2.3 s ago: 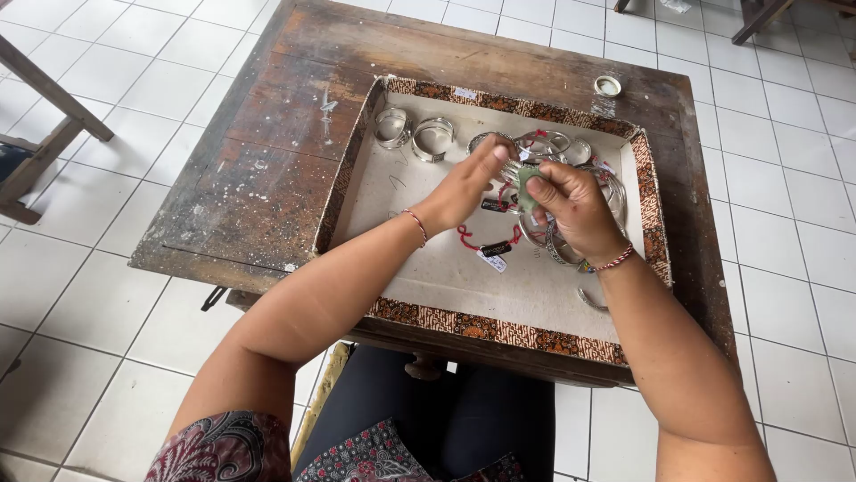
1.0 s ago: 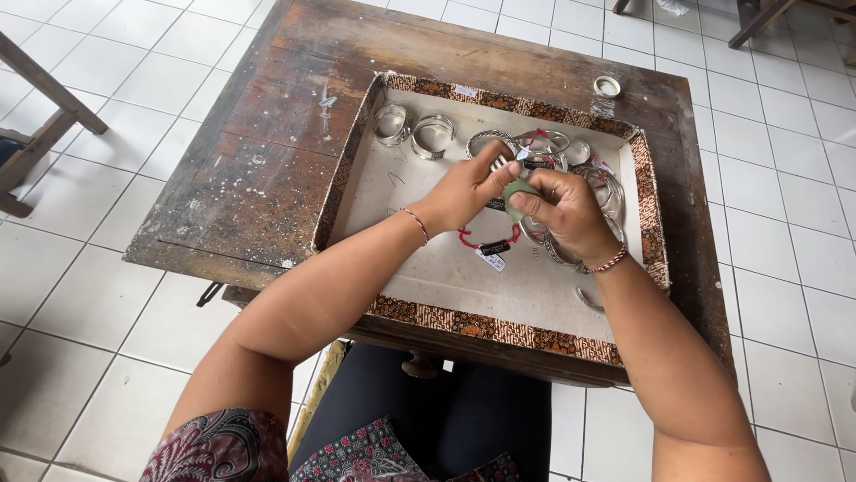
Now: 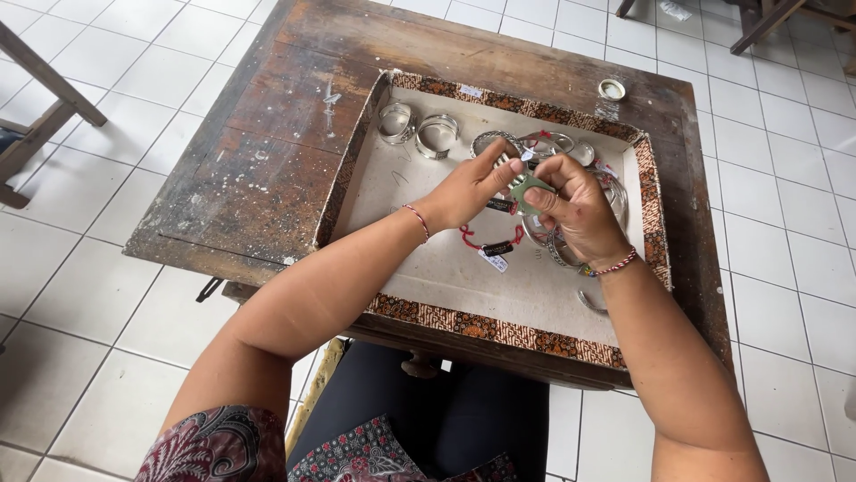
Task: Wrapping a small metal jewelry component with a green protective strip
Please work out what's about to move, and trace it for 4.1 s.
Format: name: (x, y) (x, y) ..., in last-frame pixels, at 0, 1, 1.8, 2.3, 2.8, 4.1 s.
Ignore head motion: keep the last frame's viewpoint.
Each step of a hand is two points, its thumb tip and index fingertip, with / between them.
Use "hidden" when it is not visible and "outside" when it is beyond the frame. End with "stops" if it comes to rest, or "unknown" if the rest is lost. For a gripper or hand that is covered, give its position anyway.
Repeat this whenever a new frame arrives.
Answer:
left hand: (521, 163)/(523, 162) (520, 162)/(518, 166) (502, 144)/(506, 173) (504, 143)/(504, 177) (511, 141)/(524, 150) (529, 171)/(525, 175)
right hand: (524, 188)/(533, 181) (523, 188)/(532, 200) (536, 191)/(534, 202) (536, 185)/(533, 201) (554, 179)/(548, 203) (526, 183)/(529, 203)

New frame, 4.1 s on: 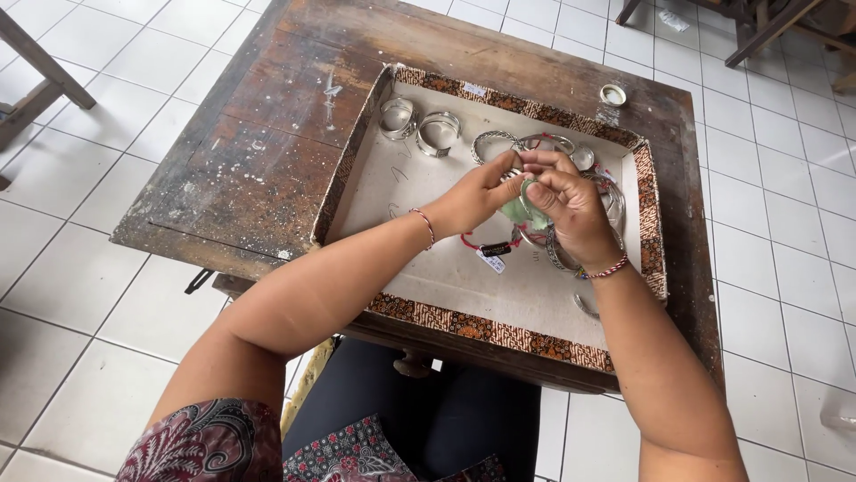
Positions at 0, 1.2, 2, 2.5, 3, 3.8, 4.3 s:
small green cloth strip: (522, 205) (528, 193) (524, 205) (524, 206) (524, 207) (552, 176) (540, 203)
left hand: (531, 174)/(526, 178) (517, 149)/(520, 157) (531, 177)/(528, 179) (535, 175)/(527, 183) (530, 172)/(543, 169) (514, 152)/(510, 173) (516, 154)/(508, 174)
right hand: (529, 186)/(531, 206) (521, 193)/(530, 201) (519, 196)/(529, 206) (523, 193)/(534, 206) (525, 189)/(532, 207) (565, 161)/(544, 165) (567, 173)/(542, 153)

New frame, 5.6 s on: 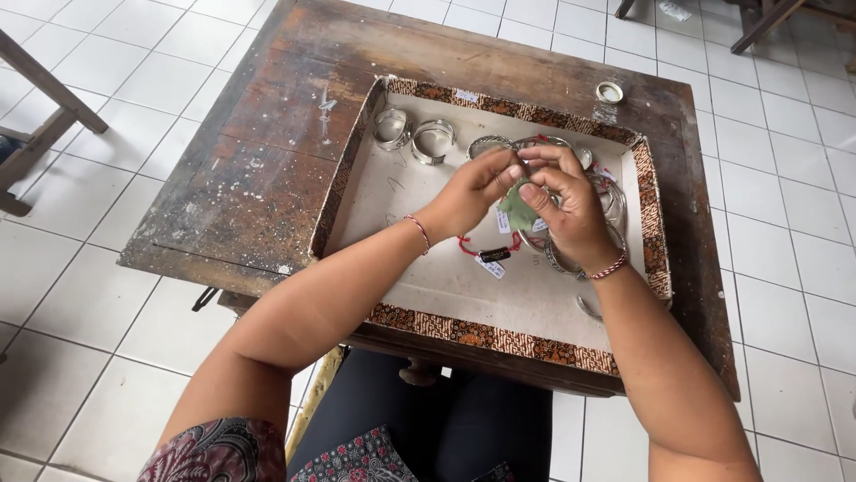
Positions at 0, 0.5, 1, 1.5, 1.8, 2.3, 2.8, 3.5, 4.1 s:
small green cloth strip: (519, 206) (523, 201) (534, 205) (533, 211) (537, 204) (538, 206) (536, 210) (526, 215) (521, 215)
left hand: (521, 169)/(516, 183) (517, 163)/(515, 179) (519, 161)/(529, 158) (522, 179)/(520, 179) (504, 151)/(513, 146) (496, 141)/(519, 165) (514, 160)/(533, 172) (528, 174)/(526, 175) (524, 172)/(529, 174)
right hand: (521, 184)/(524, 197) (525, 182)/(532, 200) (531, 181)/(537, 205) (531, 186)/(534, 203) (542, 184)/(540, 200) (544, 179)/(536, 198) (538, 190)/(537, 205) (524, 193)/(529, 207) (522, 194)/(529, 212)

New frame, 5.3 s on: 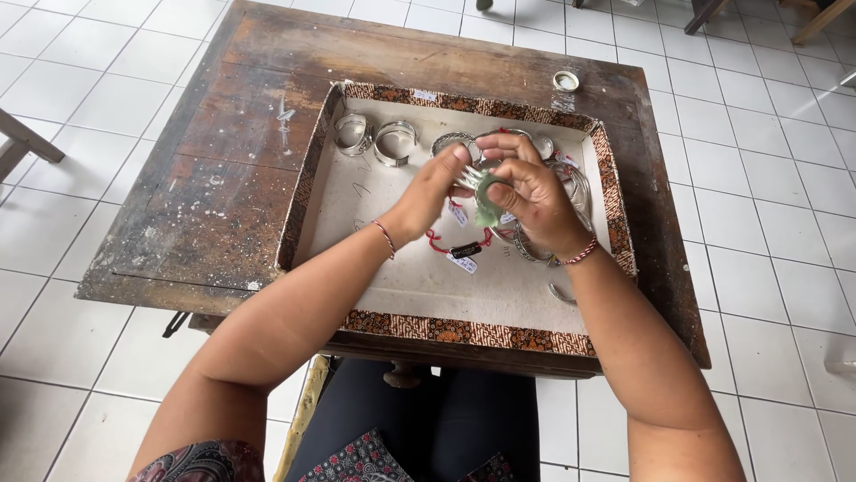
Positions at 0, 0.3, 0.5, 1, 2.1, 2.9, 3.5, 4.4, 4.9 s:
left hand: (467, 147)/(482, 151) (470, 157)/(476, 166) (470, 146)/(469, 146) (468, 149)/(483, 159) (465, 155)/(474, 160) (459, 147)/(469, 172) (457, 148)/(470, 178) (478, 169)/(480, 178) (481, 166)/(481, 179)

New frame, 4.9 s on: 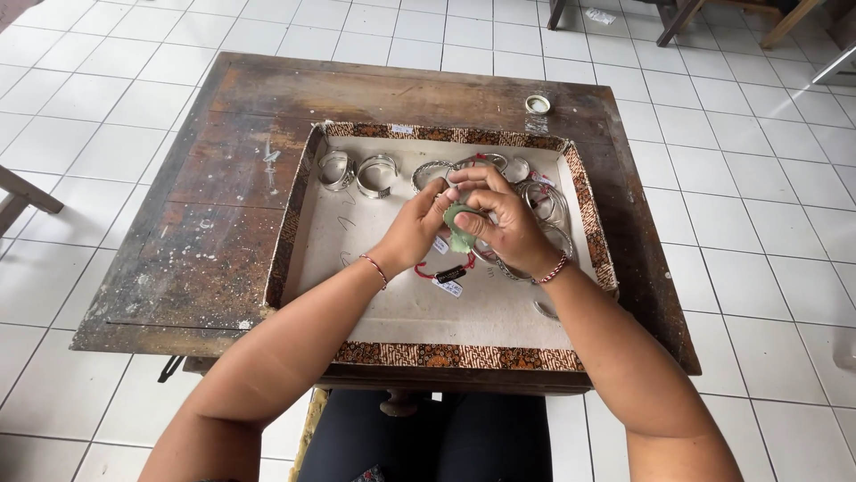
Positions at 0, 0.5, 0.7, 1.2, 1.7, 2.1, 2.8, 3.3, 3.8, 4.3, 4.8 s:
small green cloth strip: (459, 228) (461, 228) (464, 226) (467, 226) (465, 228) (459, 226) (462, 228) (456, 227) (460, 225) (472, 210) (466, 211)
left hand: (457, 193)/(460, 205) (460, 194)/(461, 203) (430, 173)/(450, 196) (427, 174)/(450, 198) (439, 180)/(461, 200) (455, 194)/(458, 212) (430, 179)/(457, 196) (452, 192)/(469, 205) (457, 196)/(458, 207) (426, 172)/(442, 187) (437, 182)/(455, 185)
right hand: (455, 217)/(464, 227) (459, 214)/(469, 227) (460, 215)/(464, 227) (463, 216)/(470, 224) (461, 215)/(473, 229) (457, 214)/(472, 228) (461, 216)/(469, 233) (455, 217)/(468, 234) (458, 214)/(462, 230) (472, 197)/(470, 215) (467, 200)/(469, 220)

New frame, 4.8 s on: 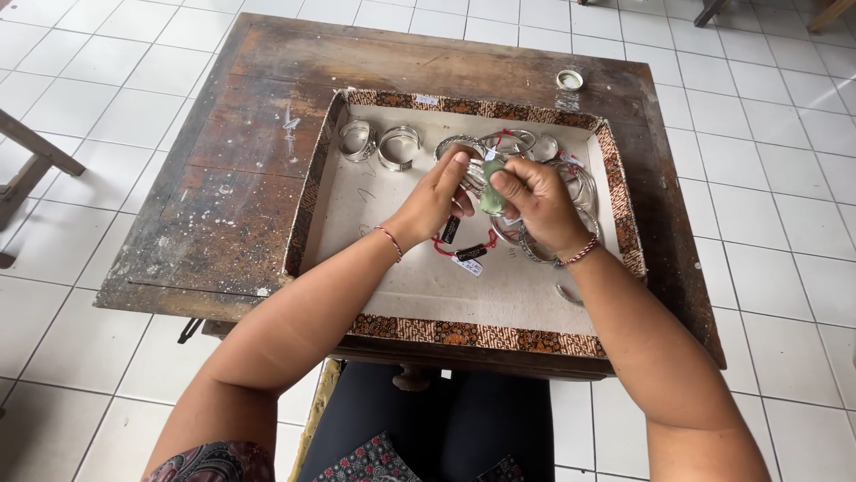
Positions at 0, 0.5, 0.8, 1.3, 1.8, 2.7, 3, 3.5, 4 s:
left hand: (463, 155)/(481, 159) (474, 156)/(472, 147) (461, 145)/(477, 160) (452, 140)/(487, 174) (447, 135)/(485, 158) (458, 149)/(491, 182) (462, 150)/(481, 163) stops
right hand: (494, 174)/(495, 195) (488, 181)/(490, 188) (486, 185)/(488, 185) (496, 181)/(485, 189) (487, 190)/(486, 198) (480, 199)/(493, 206) stops

